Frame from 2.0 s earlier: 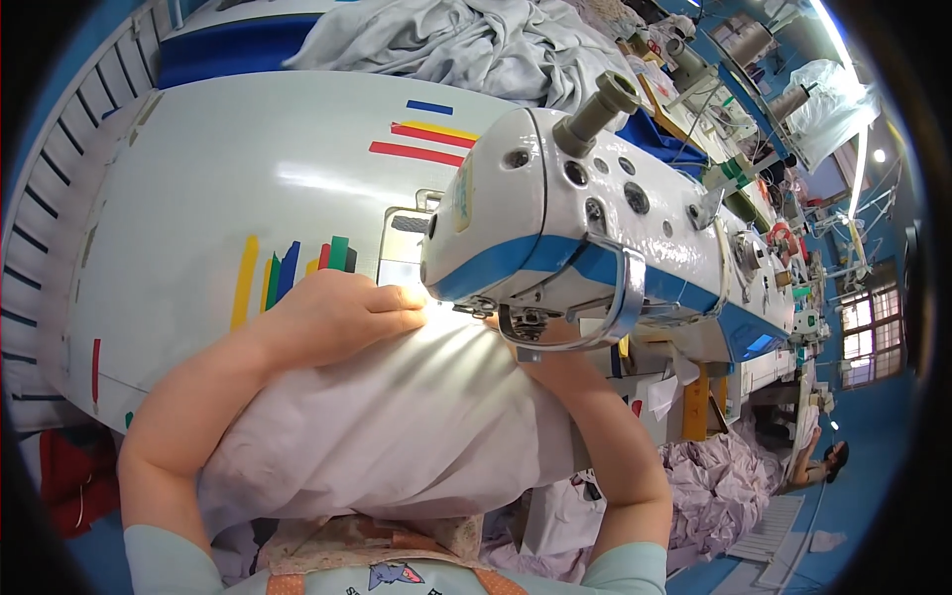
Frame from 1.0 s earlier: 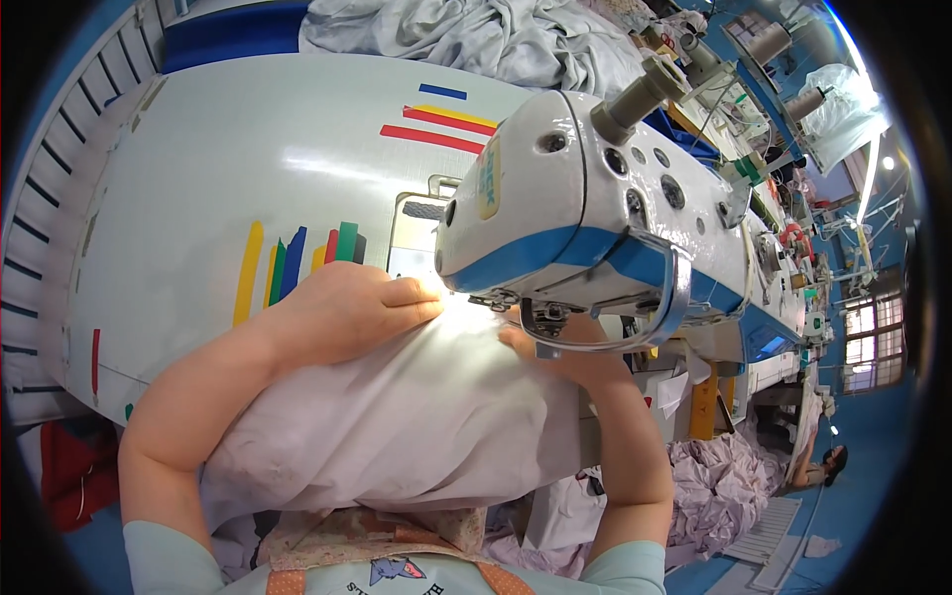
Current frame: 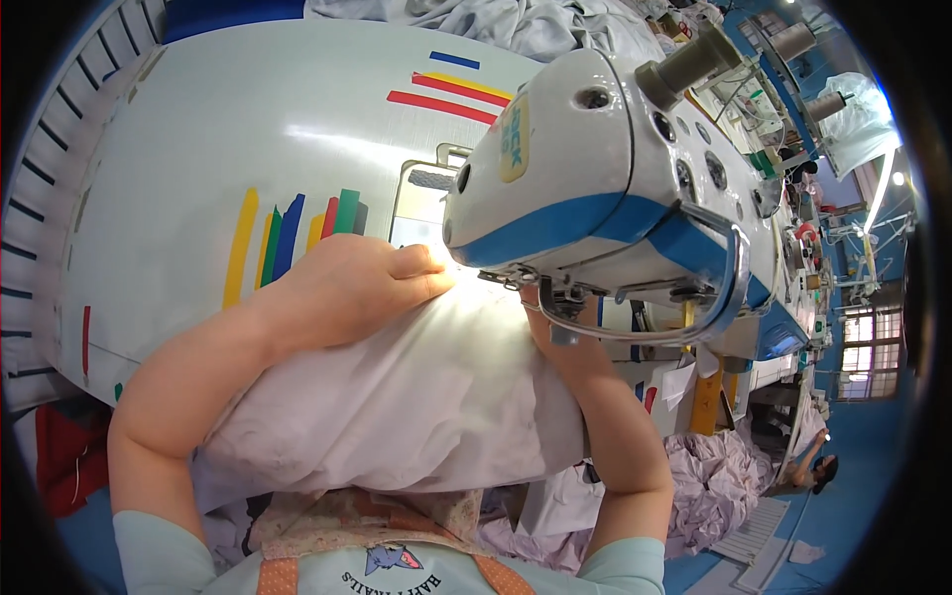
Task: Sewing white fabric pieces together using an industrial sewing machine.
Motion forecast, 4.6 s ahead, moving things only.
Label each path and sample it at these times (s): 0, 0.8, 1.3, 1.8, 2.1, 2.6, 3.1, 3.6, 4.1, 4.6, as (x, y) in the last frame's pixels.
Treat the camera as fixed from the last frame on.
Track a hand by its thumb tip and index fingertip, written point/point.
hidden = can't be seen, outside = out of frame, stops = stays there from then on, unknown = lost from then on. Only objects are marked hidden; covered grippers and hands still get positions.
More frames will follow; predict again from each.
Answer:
left hand: (410, 297)/(445, 290) (414, 306)/(446, 299) (406, 306)/(446, 298) (399, 306)/(442, 296) (411, 310)/(443, 295) (417, 316)/(445, 307) (404, 301)/(436, 296) (404, 284)/(432, 281) (406, 276)/(431, 268) (258, 526)/(254, 502)
right hand: (513, 289)/(529, 257) (510, 278)/(522, 241) (504, 290)/(522, 262) (529, 305)/(518, 297) (526, 296)/(524, 292) (512, 300)/(496, 289) (537, 287)/(531, 284) (564, 263)/(561, 254) (562, 266)/(563, 255) (544, 321)/(539, 288)

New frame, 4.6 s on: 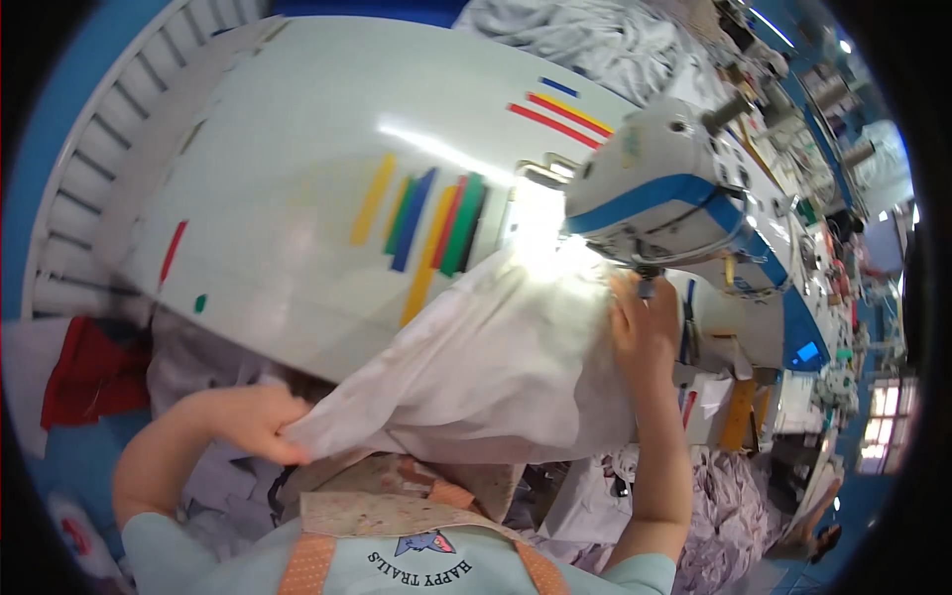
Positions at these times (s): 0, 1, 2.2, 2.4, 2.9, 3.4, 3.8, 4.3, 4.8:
large white fabric piece: (483, 364) (189, 355) (328, 203) (371, 193) (385, 196) (427, 157) (393, 189) (344, 257) (366, 292)
left hand: (312, 457)/(311, 437) (91, 470)/(79, 440) (102, 104)/(108, 64) unknown
right hand: (612, 313)/(612, 282) outside (473, 87)/(479, 37) (538, 319)/(539, 289) (543, 147)/(537, 105) (626, 253)/(627, 236) (636, 326)/(638, 309) (497, 444)/(507, 417) (480, 471)/(495, 446)

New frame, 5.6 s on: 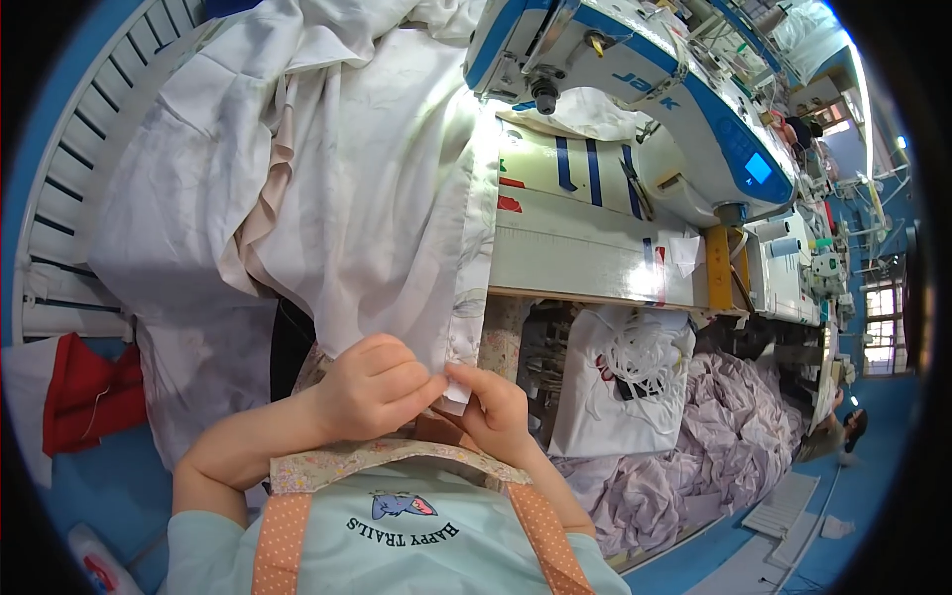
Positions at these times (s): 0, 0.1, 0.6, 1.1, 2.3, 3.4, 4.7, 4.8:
large white fabric piece: (312, 201) (312, 200) (306, 164) (326, 165) (339, 169) (324, 131) (333, 124) (338, 126)
left hand: (410, 400)/(431, 385) (420, 425)/(440, 416) (299, 356)/(304, 335) (423, 102)/(435, 89) (448, 98)/(455, 89) (401, 139)/(412, 120) (435, 217)/(471, 203) (437, 198)/(472, 188)
right hand: (465, 397)/(450, 365) (462, 393)/(446, 368) (459, 369)/(452, 365) (453, 368)/(446, 355) (455, 374)/(444, 359) (460, 382)/(451, 368) (481, 354)/(477, 339) (483, 340)/(479, 327)

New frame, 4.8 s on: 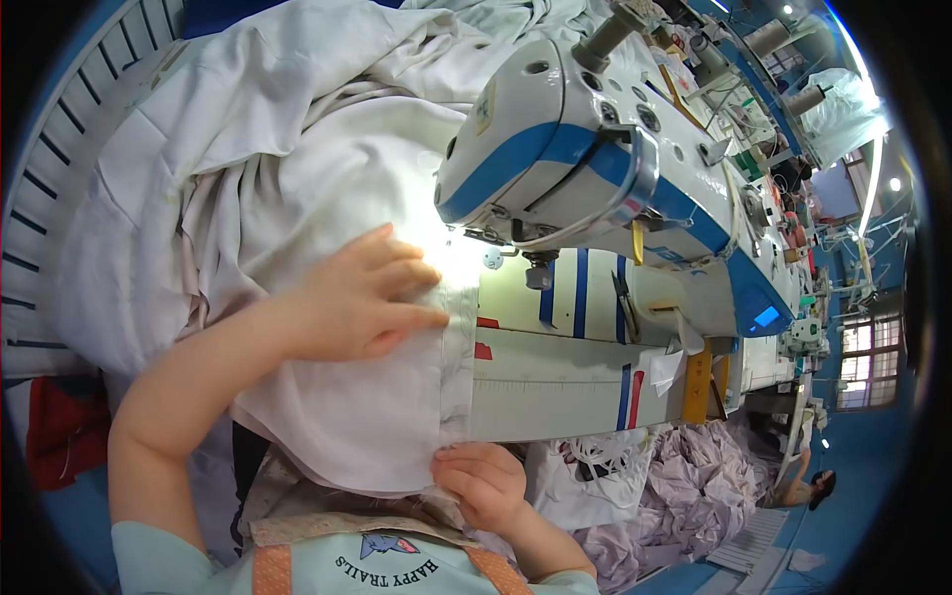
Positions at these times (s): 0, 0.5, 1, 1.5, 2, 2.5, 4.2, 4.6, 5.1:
large white fabric piece: (283, 238) (281, 202) (265, 234) (259, 234) (258, 235) (258, 221) (294, 149) (286, 149) (269, 154)
left hand: (398, 330)/(438, 323) (404, 280)/(422, 263) (380, 415)/(390, 405) (378, 408)/(397, 396) (380, 412)/(398, 405) (398, 372)/(431, 351) (401, 246)/(422, 241) (401, 244)/(422, 238) (404, 242)/(420, 230)
right hand: (442, 478)/(438, 471) (440, 419)/(436, 409) (452, 417)/(440, 407) (450, 419)/(438, 411) (448, 412)/(440, 399) (454, 413)/(448, 404) (483, 298)/(473, 279) (494, 300)/(476, 279) (489, 284)/(477, 267)

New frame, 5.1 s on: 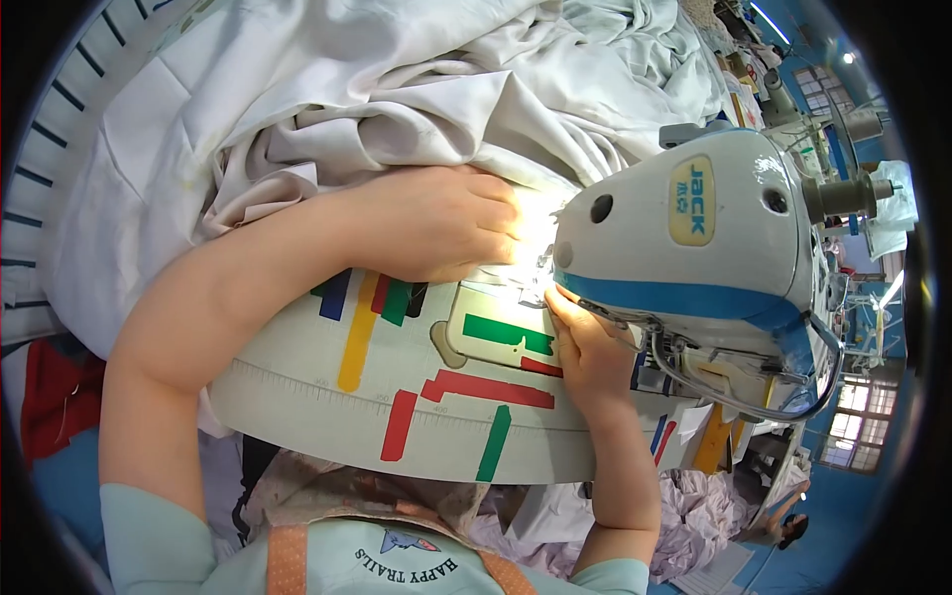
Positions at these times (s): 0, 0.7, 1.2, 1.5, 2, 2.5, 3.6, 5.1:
large white fabric piece: (320, 126) (199, 345) (262, 218) (233, 208) (227, 552) (257, 260) (284, 380) (301, 412)
left hand: (479, 264)/(499, 253) (385, 441)/(400, 407) (201, 299)/(186, 246) (81, 313)/(84, 286) (320, 421)/(341, 362) (150, 197)/(139, 153) (220, 231)/(226, 136) (284, 231)/(293, 166)
right hand: (557, 320)/(548, 299) (574, 410)/(567, 365) (361, 486)/(385, 453) (365, 365)/(364, 342) (373, 557)/(358, 557) (435, 479)/(441, 463) (422, 534)/(450, 496) (434, 548)/(431, 547)

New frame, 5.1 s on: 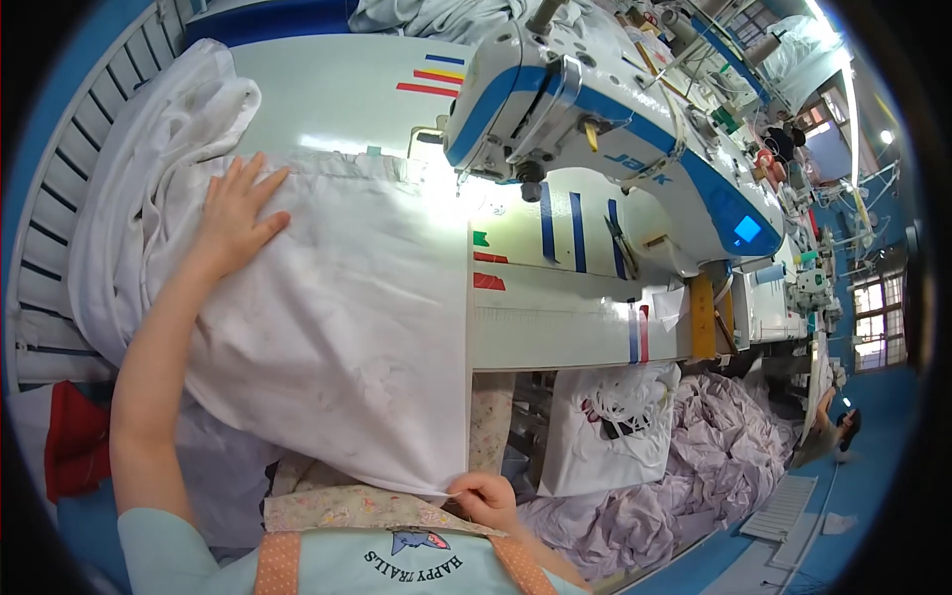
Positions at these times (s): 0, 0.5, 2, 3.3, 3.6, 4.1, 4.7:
large white fabric piece: (297, 297) (327, 296) (219, 257) (290, 257) (314, 256) (305, 257) (298, 243)
left hand: (279, 215)/(280, 170) (303, 275)/(315, 216) (447, 345)/(459, 280) (385, 211)/(369, 201) (384, 211)/(367, 199) (388, 207)/(381, 191) (422, 247)/(448, 212)
right hand: (452, 487)/(448, 485) (434, 411)/(431, 404) (572, 398)/(574, 403) (488, 261)/(491, 224) (488, 260)/(498, 225) (486, 261)/(499, 225) (478, 269)/(472, 226)

